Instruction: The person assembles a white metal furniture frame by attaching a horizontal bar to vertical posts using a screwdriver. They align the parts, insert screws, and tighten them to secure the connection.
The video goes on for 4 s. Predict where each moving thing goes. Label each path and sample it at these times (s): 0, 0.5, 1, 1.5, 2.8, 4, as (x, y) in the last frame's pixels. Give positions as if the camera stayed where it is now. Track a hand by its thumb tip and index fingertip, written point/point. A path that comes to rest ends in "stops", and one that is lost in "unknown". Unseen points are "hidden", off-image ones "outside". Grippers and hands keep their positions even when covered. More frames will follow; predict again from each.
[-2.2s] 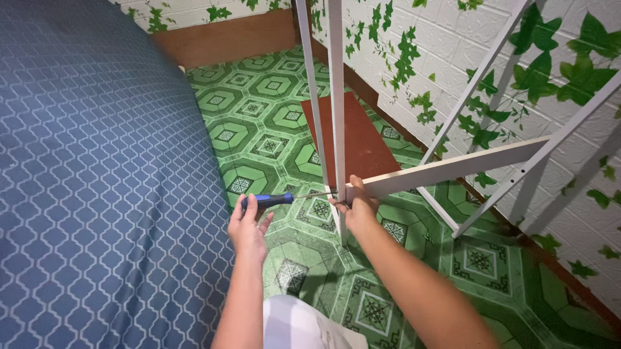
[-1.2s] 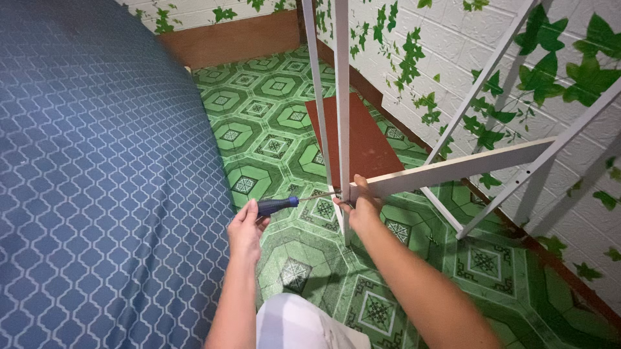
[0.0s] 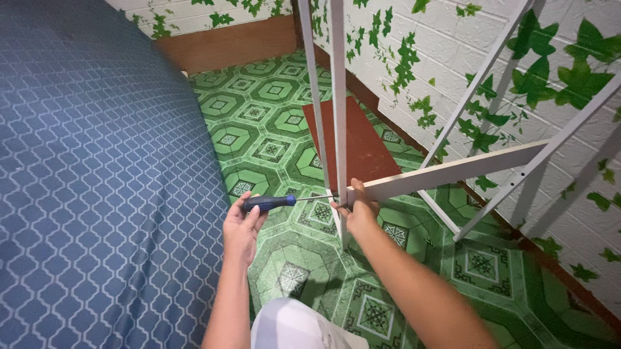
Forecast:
blue and black screwdriver: (283, 201) (285, 203) (285, 205) (285, 203) (286, 183) (286, 186)
white metal side frame: (340, 110) (344, 109) (344, 109) (344, 105) (347, 100) (348, 97)
small dark screw: (335, 196) (337, 195) (337, 196) (336, 192) (332, 176) (333, 177)
left hand: (256, 209)/(250, 194) (254, 210)/(248, 197) (254, 205)/(253, 201) (258, 212)/(251, 201) (258, 183)/(256, 180) (260, 192)/(252, 183)
right hand: (353, 181)/(361, 191) (356, 180)/(360, 185) (356, 180)/(363, 189) (354, 177)/(360, 181) (352, 161)/(357, 177) (351, 164)/(357, 169)

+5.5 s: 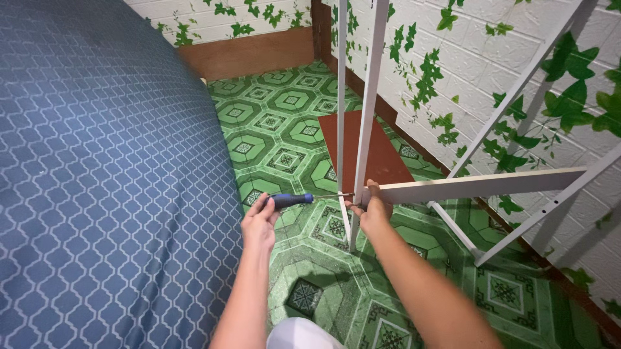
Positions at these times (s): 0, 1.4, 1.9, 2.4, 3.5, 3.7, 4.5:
left hand: (270, 202)/(266, 194) (272, 196)/(268, 192) (276, 203)/(270, 195) (278, 196)/(281, 204) (281, 204)/(281, 198) (284, 210)/(282, 200) (278, 196)/(269, 182)

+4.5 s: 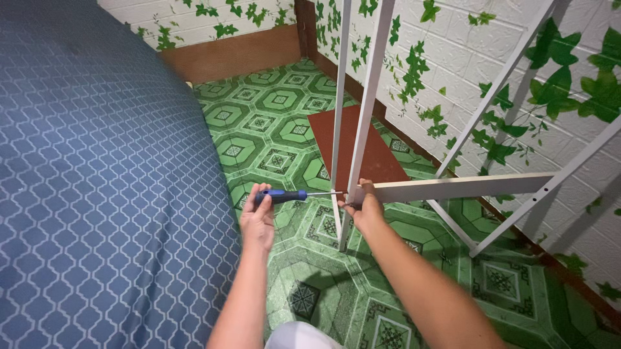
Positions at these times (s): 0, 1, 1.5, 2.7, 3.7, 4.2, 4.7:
blue and black screwdriver: (295, 195) (341, 193) (341, 191) (319, 190) (318, 193) (319, 194) (314, 198)
left hand: (267, 198)/(257, 184) (347, 209)/(351, 207) (348, 210)/(348, 205) (328, 191)/(321, 194) (339, 200)/(334, 196) (338, 206)/(338, 202) (337, 199)/(332, 200)

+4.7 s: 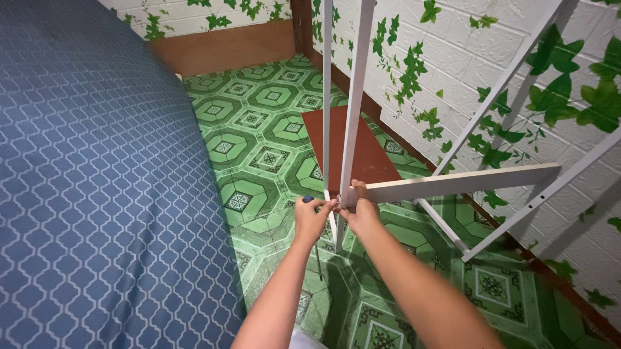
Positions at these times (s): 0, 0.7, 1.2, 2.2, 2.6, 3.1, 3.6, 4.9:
blue and black screwdriver: (309, 201) (278, 210) (280, 207) (281, 211) stops
left hand: (333, 203)/(327, 203) (259, 196)/(233, 188) (260, 201)/(232, 205) (261, 206)/(234, 211) (260, 205)/(234, 210) (261, 204)/(235, 208) (263, 206)/(234, 213) (262, 208)/(234, 219)

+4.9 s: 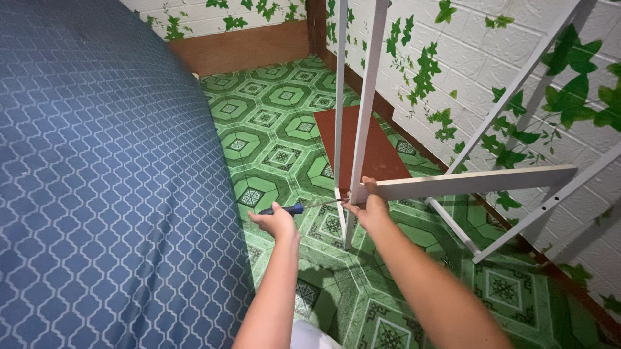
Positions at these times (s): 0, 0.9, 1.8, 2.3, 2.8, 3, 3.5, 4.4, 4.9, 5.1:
left hand: (275, 204)/(247, 214) (272, 201)/(265, 207) (265, 208)/(259, 201) (263, 202)/(260, 198) (261, 199)/(260, 198) (263, 206)/(256, 200) (264, 201)/(256, 198) stops

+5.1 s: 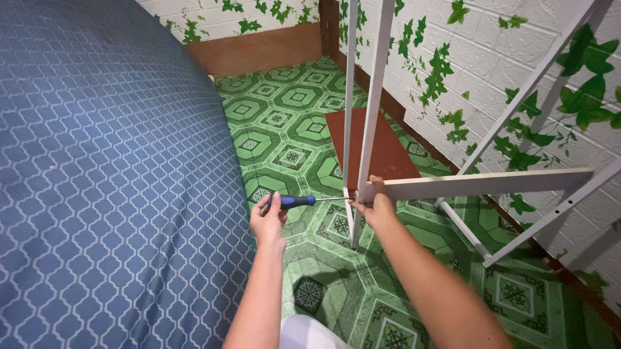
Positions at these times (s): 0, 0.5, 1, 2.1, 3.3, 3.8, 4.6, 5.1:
left hand: (277, 197)/(270, 196) (278, 196)/(269, 195) (277, 204)/(270, 199) (277, 201)/(273, 200) (277, 200)/(271, 202) (274, 204)/(269, 199) (276, 209)/(269, 204) (277, 204)/(261, 205)

